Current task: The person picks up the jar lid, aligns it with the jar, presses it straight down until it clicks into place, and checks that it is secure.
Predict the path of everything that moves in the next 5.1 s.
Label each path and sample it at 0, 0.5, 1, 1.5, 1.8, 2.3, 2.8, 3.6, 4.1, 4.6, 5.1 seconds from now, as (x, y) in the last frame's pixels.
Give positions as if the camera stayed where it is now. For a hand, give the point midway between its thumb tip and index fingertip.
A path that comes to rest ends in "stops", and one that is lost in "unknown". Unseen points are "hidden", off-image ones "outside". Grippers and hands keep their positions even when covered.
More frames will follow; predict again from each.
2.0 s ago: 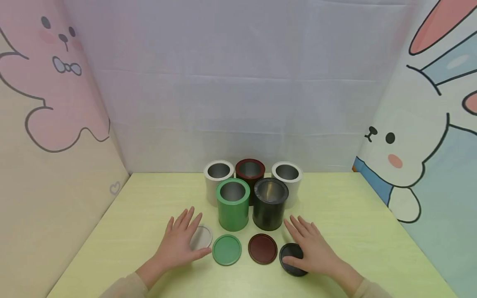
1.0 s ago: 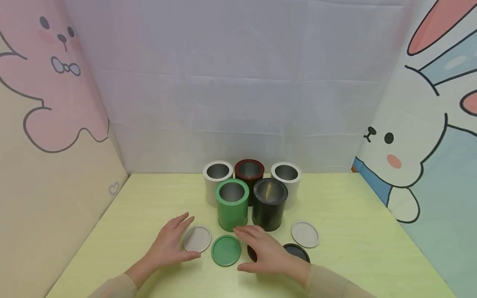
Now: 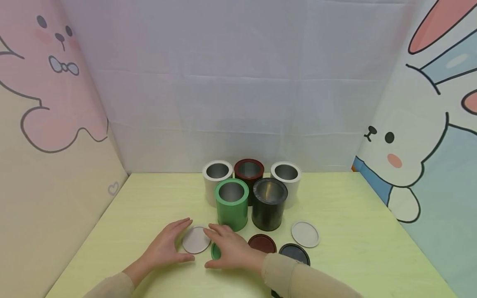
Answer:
white round lid: (196, 240) (196, 240) (196, 240) (196, 240) (196, 240) (196, 240) (194, 242) (188, 234) (188, 228) (193, 213) (205, 205)
left hand: (192, 238) (192, 238) (193, 240) (193, 242) (193, 244) (192, 245) (191, 246) (183, 238) (183, 233) (187, 220) (198, 211)
right hand: (203, 246) (200, 242) (199, 242) (199, 243) (199, 243) (199, 243) (198, 245) (192, 238) (192, 232) (198, 217) (210, 207)

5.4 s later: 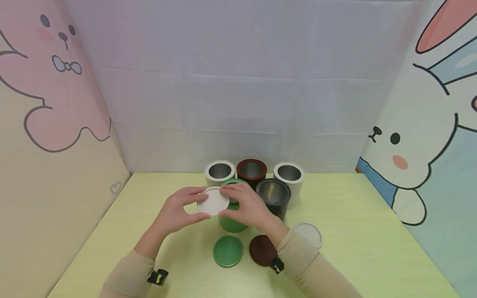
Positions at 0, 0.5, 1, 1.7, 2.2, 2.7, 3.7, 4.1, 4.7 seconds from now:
white round lid: (213, 201) (219, 186) (222, 178) (219, 170) (219, 167) (219, 168) stops
left hand: (207, 206) (213, 191) (216, 182) (214, 173) stops
right hand: (218, 202) (224, 186) (227, 178) (222, 171) stops

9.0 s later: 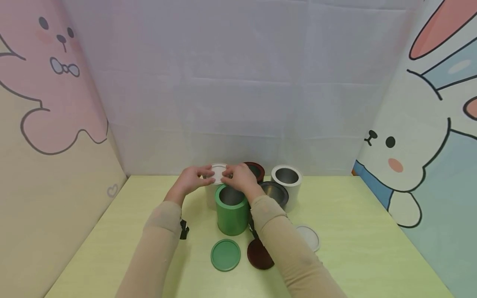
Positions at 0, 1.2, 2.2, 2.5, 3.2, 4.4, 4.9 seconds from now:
left hand: (214, 176) (213, 176) (207, 175) (208, 181) (208, 206) (218, 251) (220, 254)
right hand: (221, 176) (221, 176) (225, 174) (224, 183) (241, 206) (237, 252) (233, 255)

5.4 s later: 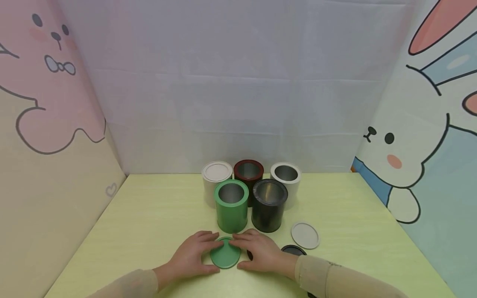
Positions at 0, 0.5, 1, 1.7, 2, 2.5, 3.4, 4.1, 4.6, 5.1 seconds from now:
green round lid: (225, 252) (227, 252) (230, 247) (234, 244) (237, 241) (238, 235) (234, 205) (231, 192) stops
left hand: (221, 256) (222, 257) (224, 252) (228, 250) (230, 247) (231, 242) (225, 212) (223, 197) stops
right hand: (231, 254) (232, 253) (236, 248) (241, 247) (243, 243) (246, 237) (242, 206) (238, 192) stops

